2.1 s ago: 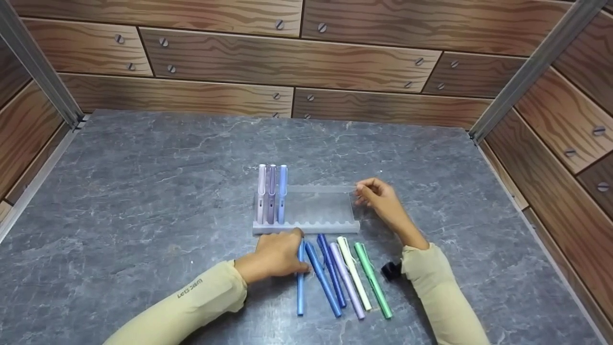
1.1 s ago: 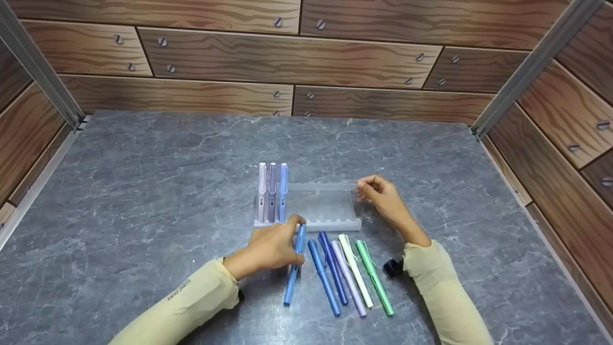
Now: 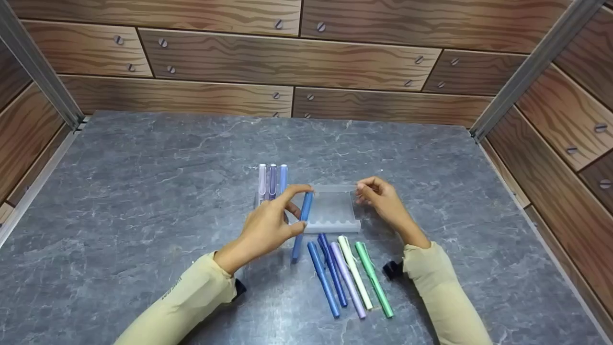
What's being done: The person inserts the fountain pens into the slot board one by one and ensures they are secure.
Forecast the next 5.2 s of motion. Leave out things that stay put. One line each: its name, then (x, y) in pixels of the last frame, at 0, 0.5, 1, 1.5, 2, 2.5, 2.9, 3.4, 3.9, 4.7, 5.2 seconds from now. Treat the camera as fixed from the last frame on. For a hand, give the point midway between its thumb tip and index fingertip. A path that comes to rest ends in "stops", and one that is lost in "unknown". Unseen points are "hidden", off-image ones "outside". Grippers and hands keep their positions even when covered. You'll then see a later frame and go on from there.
sky blue fountain pen: (303, 226) (300, 208) (297, 199) (296, 197) (294, 199) (295, 199) (295, 199) (294, 198) stops
left hand: (318, 211) (315, 200) (312, 191) (310, 189) (307, 190) (307, 190) (308, 191) (306, 187) (308, 191) (326, 226) (332, 246)

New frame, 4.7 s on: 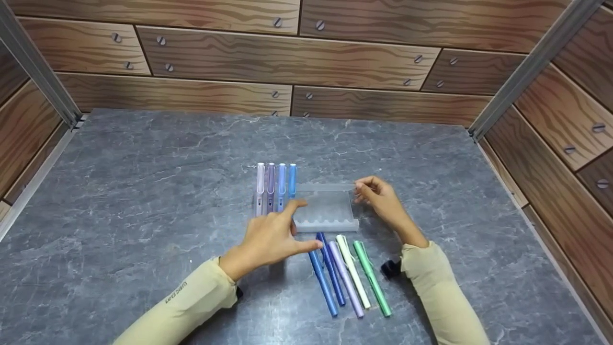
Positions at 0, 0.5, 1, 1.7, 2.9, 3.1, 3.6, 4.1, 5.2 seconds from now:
medium blue fountain pen: (322, 278) (322, 278) (322, 278) (323, 278) (305, 281) (304, 281) (301, 273) (305, 258) (308, 213)
left hand: (324, 225) (330, 245) (329, 252) (327, 255) (321, 259) (320, 258) (319, 251) (324, 238) (324, 199)

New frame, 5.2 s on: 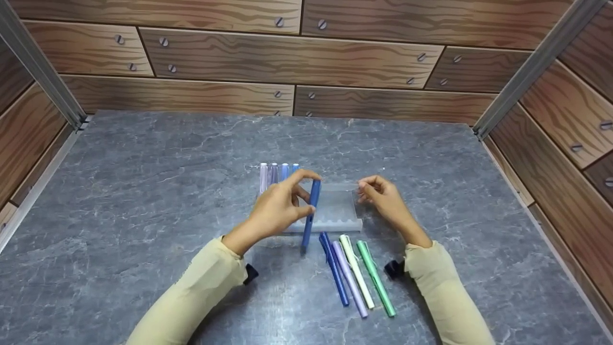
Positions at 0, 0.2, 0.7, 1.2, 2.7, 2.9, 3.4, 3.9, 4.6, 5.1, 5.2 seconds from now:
medium blue fountain pen: (311, 213) (310, 207) (310, 200) (311, 198) (308, 199) (307, 199) (306, 196) stops
left hand: (327, 199) (326, 194) (326, 190) (327, 191) (323, 191) (322, 188) (320, 180) (318, 181) (328, 204) (332, 231) (333, 235)

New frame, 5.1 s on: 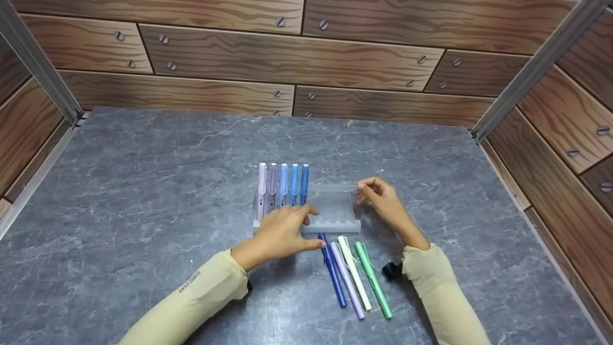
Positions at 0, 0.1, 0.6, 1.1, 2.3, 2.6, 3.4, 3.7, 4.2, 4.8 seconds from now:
navy blue fountain pen: (332, 270) (332, 270) (332, 270) (332, 270) (334, 275) (332, 275) (323, 261) (324, 257) (323, 252) (327, 227)
left hand: (330, 232) (331, 236) (331, 247) (330, 251) (334, 255) (333, 255) (334, 241) (334, 236) (337, 230) (338, 210)

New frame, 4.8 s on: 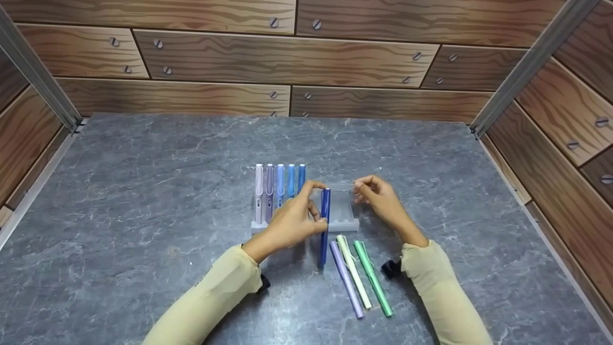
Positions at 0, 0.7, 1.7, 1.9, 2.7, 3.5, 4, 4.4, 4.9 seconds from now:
navy blue fountain pen: (325, 226) (317, 200) (314, 197) stops
left hand: (335, 209) (326, 189) (324, 187) (323, 187) (324, 186) (347, 219) (353, 244) (350, 254) (347, 258)

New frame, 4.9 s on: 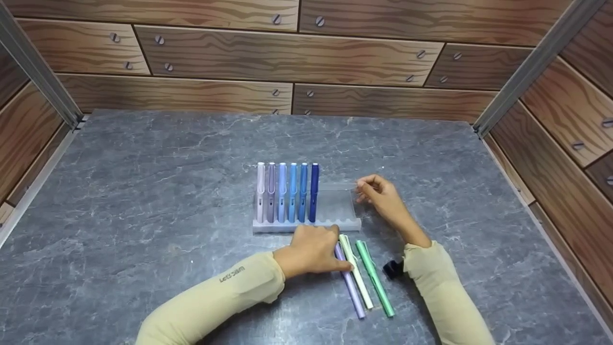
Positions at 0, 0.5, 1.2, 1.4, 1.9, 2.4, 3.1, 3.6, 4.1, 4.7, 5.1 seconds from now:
lavender fountain pen: (349, 279) (346, 280) (343, 280) (343, 281) (349, 279) (351, 278) (343, 281) (340, 280) (337, 279) (337, 266) (333, 249)
left hand: (349, 258) (347, 259) (345, 258) (344, 258) (346, 259) (350, 259) (342, 263) (343, 259) (345, 257) (348, 245) (345, 230)

